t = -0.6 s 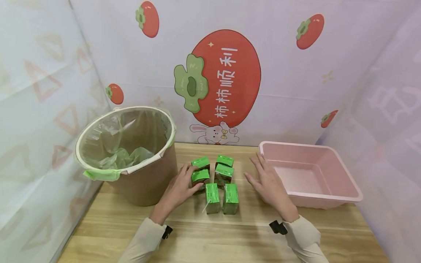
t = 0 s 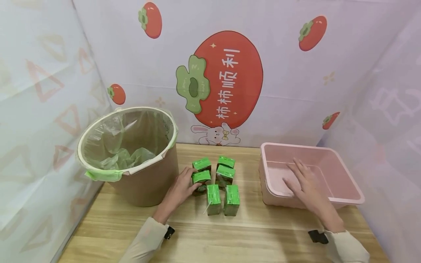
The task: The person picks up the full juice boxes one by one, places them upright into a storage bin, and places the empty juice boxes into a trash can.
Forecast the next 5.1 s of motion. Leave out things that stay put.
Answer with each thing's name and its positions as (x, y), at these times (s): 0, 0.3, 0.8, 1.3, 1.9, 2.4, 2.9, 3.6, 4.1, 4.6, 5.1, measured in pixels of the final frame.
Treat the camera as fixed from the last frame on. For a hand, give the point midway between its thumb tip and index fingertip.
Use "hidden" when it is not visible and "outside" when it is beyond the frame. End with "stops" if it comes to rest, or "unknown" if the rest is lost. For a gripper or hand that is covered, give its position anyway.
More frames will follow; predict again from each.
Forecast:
green-topped juice box: (202, 180) (201, 181) (199, 181) (207, 173) (236, 162) (275, 162) (289, 167) (293, 179) (291, 182) (288, 184) (285, 185)
left hand: (198, 179) (198, 179) (196, 176) (203, 169) (235, 155) (274, 155) (290, 160) (288, 179) unknown
right hand: (287, 173) (313, 176) (340, 184) (342, 186) stops

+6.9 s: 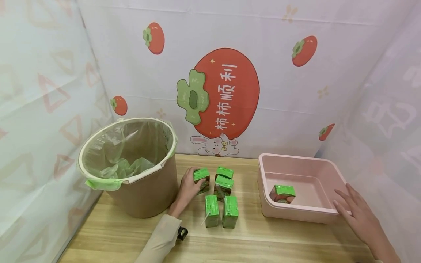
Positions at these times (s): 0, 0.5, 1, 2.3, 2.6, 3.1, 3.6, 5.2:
green-topped juice box: (202, 180) (204, 175) (211, 163) (251, 154) (266, 156) (282, 163) (287, 173) hidden
left hand: (203, 175) (205, 170) (212, 158) (256, 146) (270, 149) (287, 157) (292, 170) unknown

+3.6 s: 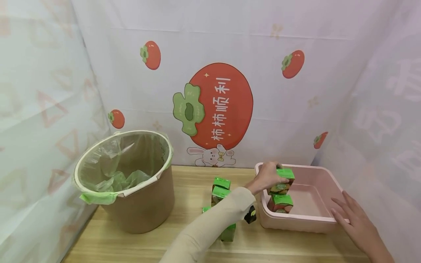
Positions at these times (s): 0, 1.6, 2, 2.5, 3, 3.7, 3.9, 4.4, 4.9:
green-topped juice box: (282, 180) hidden (278, 187) stops

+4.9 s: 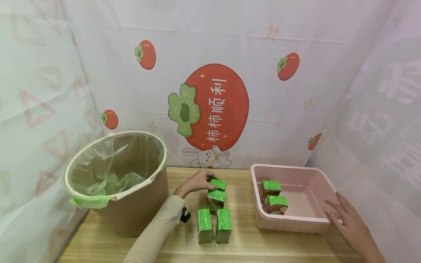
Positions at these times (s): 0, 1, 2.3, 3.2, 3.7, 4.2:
green-topped juice box: (218, 186) (224, 175) (297, 181) (307, 203) (304, 206) (301, 206)
left hand: (219, 186) (227, 169) (303, 174) (310, 203) (303, 205) (308, 201)

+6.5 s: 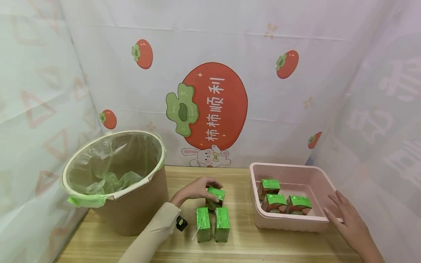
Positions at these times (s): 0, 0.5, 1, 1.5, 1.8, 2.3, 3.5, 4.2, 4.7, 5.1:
green-topped juice box: (215, 198) (215, 198) (215, 198) (221, 183) (227, 174) (250, 165) (300, 180) (296, 185) (294, 188) (293, 188)
left hand: (221, 196) (218, 198) (218, 197) (225, 178) (231, 167) (255, 158) (307, 174) unknown

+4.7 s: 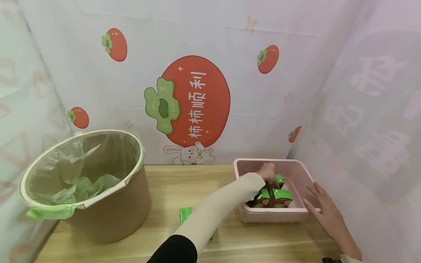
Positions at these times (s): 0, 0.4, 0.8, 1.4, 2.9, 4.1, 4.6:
left hand: (278, 183) (276, 178) (272, 164) (251, 153) (144, 158) (72, 174) (70, 175)

